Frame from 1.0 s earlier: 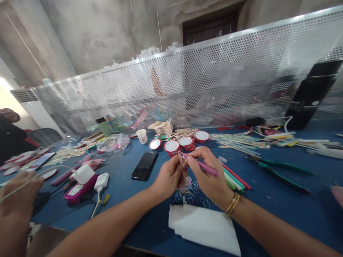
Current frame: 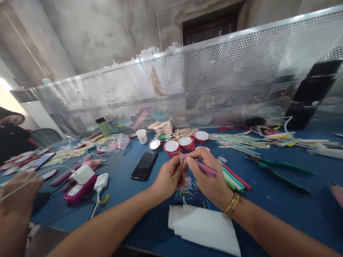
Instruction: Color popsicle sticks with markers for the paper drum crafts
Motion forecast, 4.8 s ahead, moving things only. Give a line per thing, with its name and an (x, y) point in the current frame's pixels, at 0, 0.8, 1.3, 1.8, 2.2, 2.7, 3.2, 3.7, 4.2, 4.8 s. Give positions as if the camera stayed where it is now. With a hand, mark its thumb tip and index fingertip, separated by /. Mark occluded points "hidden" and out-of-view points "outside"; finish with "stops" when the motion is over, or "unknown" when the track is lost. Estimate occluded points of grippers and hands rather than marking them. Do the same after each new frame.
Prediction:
pink-purple marker: (200, 166) (200, 164) (200, 165) (199, 165) (199, 165) (203, 158) (207, 161) (203, 161) stops
right hand: (190, 157)/(189, 160) (190, 157)/(190, 160) (189, 157)/(189, 161) (189, 157)/(189, 160) (189, 157)/(189, 160) (190, 156)/(190, 153) (191, 154)/(195, 157) (191, 155)/(193, 160) (191, 154)/(194, 162) (192, 153)/(194, 159)

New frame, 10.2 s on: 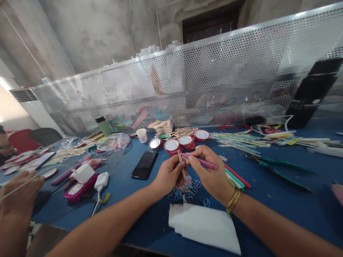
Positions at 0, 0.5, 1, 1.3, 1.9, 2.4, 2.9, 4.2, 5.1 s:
right hand: (191, 157)/(192, 162) (192, 155)/(194, 161) (192, 157)/(193, 162) (193, 156)/(194, 162) (191, 158)/(192, 162) (193, 156)/(194, 161) (190, 156)/(188, 153) (194, 153)/(195, 160) (194, 153)/(196, 161)

